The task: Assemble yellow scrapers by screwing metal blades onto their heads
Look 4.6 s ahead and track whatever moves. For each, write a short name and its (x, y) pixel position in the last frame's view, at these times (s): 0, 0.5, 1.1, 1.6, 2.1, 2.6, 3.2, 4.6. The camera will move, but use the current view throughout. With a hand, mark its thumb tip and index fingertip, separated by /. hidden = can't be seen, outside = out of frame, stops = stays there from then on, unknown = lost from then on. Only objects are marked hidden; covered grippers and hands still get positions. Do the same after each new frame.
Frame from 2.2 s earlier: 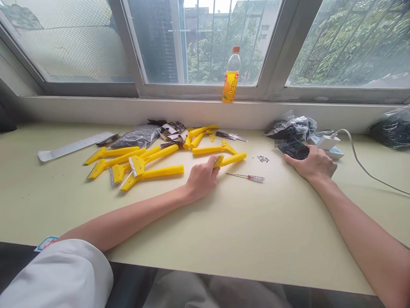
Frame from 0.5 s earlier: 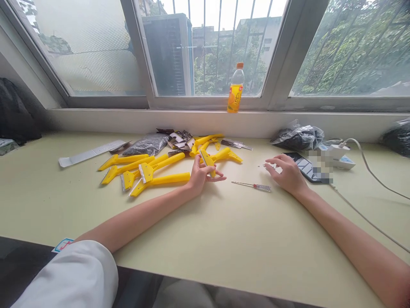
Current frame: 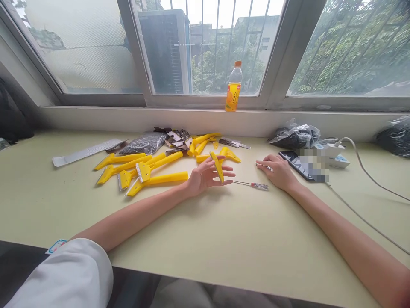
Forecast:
yellow scraper with blade: (217, 165) (219, 168) (218, 165) (216, 166) (215, 167) (218, 165) (226, 162) (216, 153)
left hand: (216, 161)/(226, 159) (217, 160)/(229, 163) (226, 173)/(223, 165) (229, 171)/(221, 167) (229, 170)/(221, 165) (229, 169)/(223, 164) (235, 177)/(235, 178) (215, 164)/(215, 168)
right hand: (259, 165)/(255, 165) (259, 164)/(255, 165) (252, 164)/(251, 168) (227, 179)/(228, 181) (229, 178)/(231, 180) (229, 179)/(230, 180) (233, 178)/(237, 186) (264, 165)/(263, 166)

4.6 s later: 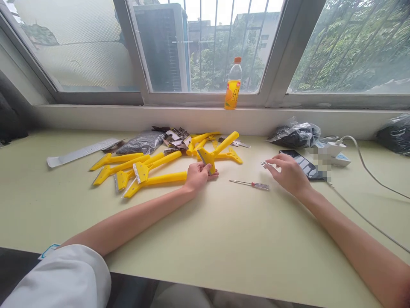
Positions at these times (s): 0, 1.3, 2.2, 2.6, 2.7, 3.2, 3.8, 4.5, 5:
yellow scraper with blade: (216, 152) (227, 156) (231, 162) (234, 162) (234, 162) (235, 162) (238, 163) (225, 155) (219, 150)
small screwdriver: (251, 184) (251, 184) (251, 184) (251, 184) (251, 184) (251, 184) (251, 184) (251, 184) (242, 173)
left hand: (215, 163)/(215, 167) (219, 170)/(222, 173) (223, 175)/(226, 179) (227, 174)/(226, 181) (228, 174)/(224, 182) (228, 174)/(227, 181) (228, 177)/(227, 185) (218, 167)/(219, 170) (213, 161)/(213, 166)
right hand: (265, 164)/(264, 165) (231, 180)/(232, 183) (231, 179)/(229, 179) (229, 179)/(228, 177) (227, 180)/(226, 179) (227, 178)/(227, 179) (228, 179)/(230, 179) (244, 182)/(246, 176) (246, 176)/(251, 180)

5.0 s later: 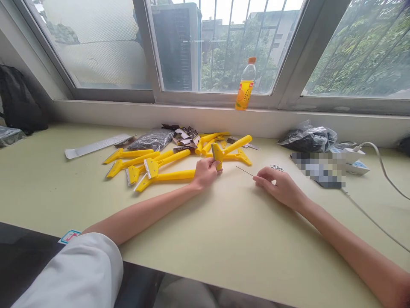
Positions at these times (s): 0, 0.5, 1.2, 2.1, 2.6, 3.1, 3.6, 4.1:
small screwdriver: (251, 175) (240, 177) stops
right hand: (255, 178)/(259, 182) (242, 180)/(247, 185) (242, 180)/(248, 185) (243, 180)/(248, 185) (243, 180)/(244, 182) (240, 181)/(244, 184) (245, 178)/(243, 180) (242, 178)/(247, 186)

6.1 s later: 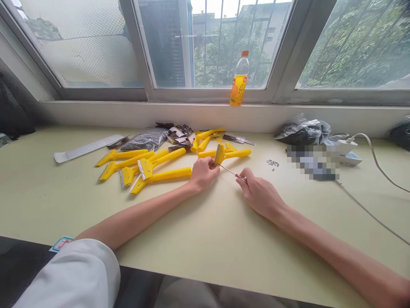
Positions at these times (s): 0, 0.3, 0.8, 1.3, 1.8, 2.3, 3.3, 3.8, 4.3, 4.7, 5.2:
yellow scraper with blade: (229, 155) (229, 155) (230, 154) (229, 155) (229, 154) (226, 150) (231, 148) (234, 147) (237, 139) (178, 126) (159, 146)
small screwdriver: (236, 175) (236, 175) (237, 174) (235, 174) (235, 175) (234, 168) (234, 171) (238, 171) (241, 170) (236, 172) (231, 175)
left hand: (219, 166)/(217, 168) (219, 166)/(217, 167) (219, 166)/(217, 168) (218, 165)/(218, 167) (217, 165)/(217, 167) (218, 162)/(216, 164) (224, 164)/(220, 167) (224, 164)/(220, 168) (226, 161)/(218, 167) (167, 139)/(159, 141) unknown
right hand: (239, 179)/(242, 182) (239, 177)/(241, 180) (237, 176)/(241, 180) (237, 176)/(242, 183) (236, 178)/(242, 185) (236, 167)/(240, 178) (236, 176)/(241, 185) (239, 170)/(246, 181) (243, 168)/(245, 180) (239, 172)/(240, 183) (235, 177)/(235, 188)

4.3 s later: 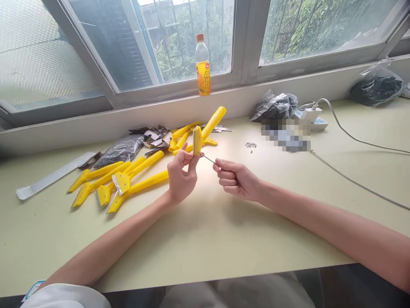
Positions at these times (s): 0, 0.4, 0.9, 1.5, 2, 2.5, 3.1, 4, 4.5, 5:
yellow scraper with blade: (205, 133) (139, 132) (127, 157) (117, 180) stops
small screwdriver: (215, 163) (211, 166) (207, 170) (208, 165) (236, 143) (246, 139) (241, 138) hidden hidden hidden
yellow scraper handle: (190, 148) (190, 148) (190, 148) (190, 148) (201, 141) (250, 172) (248, 162) (248, 185) stops
left hand: (199, 157)/(193, 164) (130, 149)/(123, 152) unknown
right hand: (216, 160)/(220, 171) (213, 165)/(217, 176) (210, 171)/(213, 182) (211, 167)/(211, 176) (235, 147)/(235, 153) (236, 139)/(238, 153) (233, 150)/(236, 152) (224, 184)/(226, 186) (221, 184)/(227, 186) (219, 188)/(235, 186)

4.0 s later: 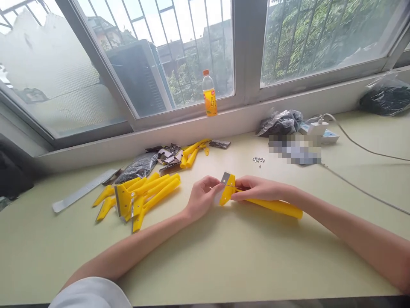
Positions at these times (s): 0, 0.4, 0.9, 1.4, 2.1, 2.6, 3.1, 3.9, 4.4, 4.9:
yellow scraper handle: (259, 200) (260, 204) (262, 202) (256, 196) (256, 194) (257, 195) (251, 194) stops
metal scraper blade: (222, 186) (224, 189) (223, 193) (222, 192) (221, 193) (223, 191) (221, 177) stops
yellow plastic clamp plate: hidden hidden hidden hidden hidden (208, 150) (209, 161) (204, 170) (201, 176) (209, 177)
left hand: (224, 184)/(221, 186) (227, 188)/(222, 190) (229, 191)/(229, 194) (228, 186)/(226, 188) (208, 168)/(211, 175) (207, 150)/(209, 153) (212, 168)/(213, 167) (201, 177)/(202, 175) (199, 183)/(196, 178) (217, 181)/(214, 185)
right hand: (234, 199)/(237, 201) (231, 199)/(237, 201) (230, 203)/(245, 202) (240, 197)/(252, 196) (237, 198)/(253, 195) (239, 200)/(254, 199) (233, 199)/(238, 198) (233, 199)/(234, 199) (233, 199)/(235, 199) (232, 199)/(239, 199)

